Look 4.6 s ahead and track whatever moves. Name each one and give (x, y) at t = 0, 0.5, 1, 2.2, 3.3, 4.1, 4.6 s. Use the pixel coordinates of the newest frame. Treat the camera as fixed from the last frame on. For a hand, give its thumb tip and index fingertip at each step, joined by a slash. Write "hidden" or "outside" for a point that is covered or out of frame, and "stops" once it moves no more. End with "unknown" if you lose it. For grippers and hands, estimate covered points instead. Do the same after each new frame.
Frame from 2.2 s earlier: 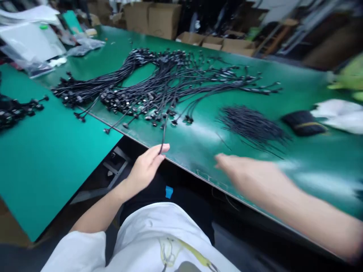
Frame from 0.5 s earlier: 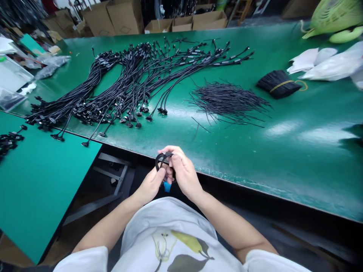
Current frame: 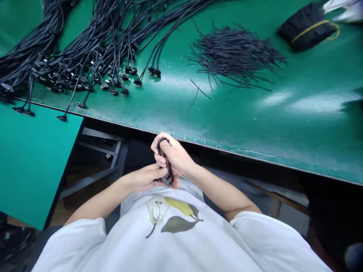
black cable with connectors: (166, 161) (170, 158) (176, 148) (179, 148) (177, 135) (175, 112) (172, 110)
left hand: (166, 168)/(171, 175) (170, 157)/(177, 169) (179, 159)/(178, 166) (177, 149)/(177, 160) (179, 134)/(174, 144) (176, 111)/(179, 118) (165, 117)/(173, 115)
right hand: (159, 139)/(157, 144) (168, 120)/(161, 132) (176, 116)/(172, 128) (187, 147)/(179, 143) (186, 133)/(187, 138) (244, 49)/(239, 54) (178, 123)/(177, 128)

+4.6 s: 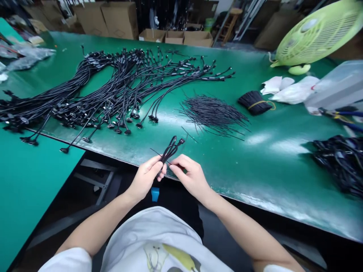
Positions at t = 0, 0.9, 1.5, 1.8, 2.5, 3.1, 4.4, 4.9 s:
black cable with connectors: (167, 154) (161, 168) (148, 184) (157, 177) (160, 170) (174, 174) (186, 182) (214, 158)
black twist tie: (163, 157) (157, 168) (152, 176) (157, 175) (166, 172) hidden hidden hidden
left hand: (162, 160)/(168, 158) (160, 177)/(169, 170) (149, 170)/(161, 176) (150, 180)/(154, 179) (163, 171)/(165, 166) (174, 166)/(171, 178) (184, 181)/(185, 188) (196, 169)/(197, 161)
right hand: (173, 166)/(171, 170) (163, 171)/(165, 175) (156, 181)/(159, 186) (162, 174)/(165, 179) (172, 172)/(171, 176) (183, 175)/(179, 175) (197, 158)/(188, 153) (206, 163)/(204, 161)

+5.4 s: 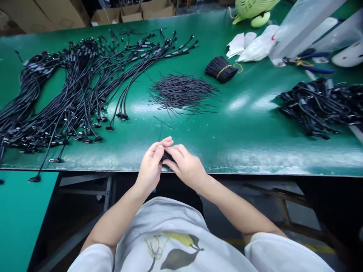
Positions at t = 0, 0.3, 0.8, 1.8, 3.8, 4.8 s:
black cable with connectors: (166, 156) (166, 159) (164, 157) (160, 160) hidden hidden
left hand: (162, 143)/(169, 145) (159, 140)/(161, 142) (155, 141)/(158, 139) (160, 150)/(157, 140) (80, 123)/(75, 118) (16, 187)/(36, 183)
right hand: (164, 161)/(164, 150) (166, 162)/(165, 156) (162, 162)/(162, 153) (159, 163)/(164, 165) (181, 126)/(177, 126) (121, 132)/(121, 140)

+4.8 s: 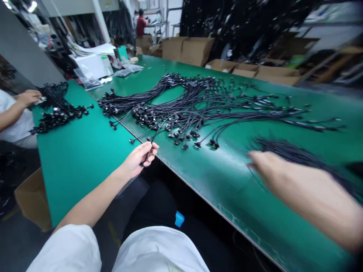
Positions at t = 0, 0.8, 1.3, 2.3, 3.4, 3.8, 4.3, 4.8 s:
black cable with connectors: (162, 128) (187, 157) (222, 200) (222, 224) (227, 210) (235, 227) (233, 217) (240, 225)
left hand: (154, 143)/(157, 148) (174, 159)/(180, 150) (221, 206)/(221, 211) (222, 227)/(219, 241) (219, 221)/(211, 220) (238, 233)/(232, 238) (231, 223)/(222, 227) (235, 219)/(236, 236)
right hand: (267, 168)/(253, 172) (256, 212)/(243, 203) (231, 207)/(229, 205) (238, 200)/(216, 198) (229, 203)/(227, 187) (236, 204)/(232, 203) (246, 195)/(241, 192) (258, 191)/(248, 194)

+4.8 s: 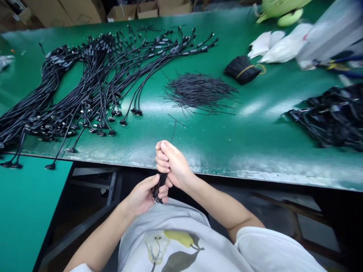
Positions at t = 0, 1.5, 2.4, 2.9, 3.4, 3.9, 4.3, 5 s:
black cable with connectors: (162, 179) (158, 141) (160, 142) (161, 148) (160, 154) (162, 156) (161, 158) (163, 148)
left hand: (160, 175)/(168, 186) (161, 144)/(162, 150) (159, 143)/(163, 149) (159, 152)/(164, 162) (161, 152)/(163, 162) (163, 158)/(163, 163) (162, 153)/(168, 165) (162, 151)/(161, 157)
right hand: (159, 143)/(159, 149) (196, 96)/(189, 101) (163, 139)/(165, 145) (162, 145)/(161, 134) (165, 152)/(167, 153) (165, 155)/(167, 154) (169, 155)/(164, 157) (167, 150)/(170, 149)

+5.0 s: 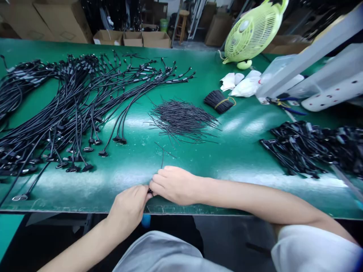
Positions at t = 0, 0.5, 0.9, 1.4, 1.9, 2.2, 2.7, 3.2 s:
black cable with connectors: (150, 190) (128, 178) (151, 185) (134, 240) (142, 230) (128, 246) (127, 256) (137, 240)
black twist tie: hidden hidden (144, 185) hidden hidden hidden (130, 252) (137, 236)
left hand: (149, 195)/(147, 202) (130, 175)/(134, 185) (148, 194)/(157, 182) (142, 241)/(140, 246) (139, 258)/(150, 223) (110, 268)/(131, 246) (111, 268)/outside (139, 237)/(147, 220)
right hand: (154, 196)/(158, 191) (188, 106)/(186, 108) (167, 184)/(167, 190) (146, 250)/(139, 231) (148, 237)/(149, 238) (120, 240)/(137, 243) (134, 242)/(145, 251) (138, 236)/(147, 244)

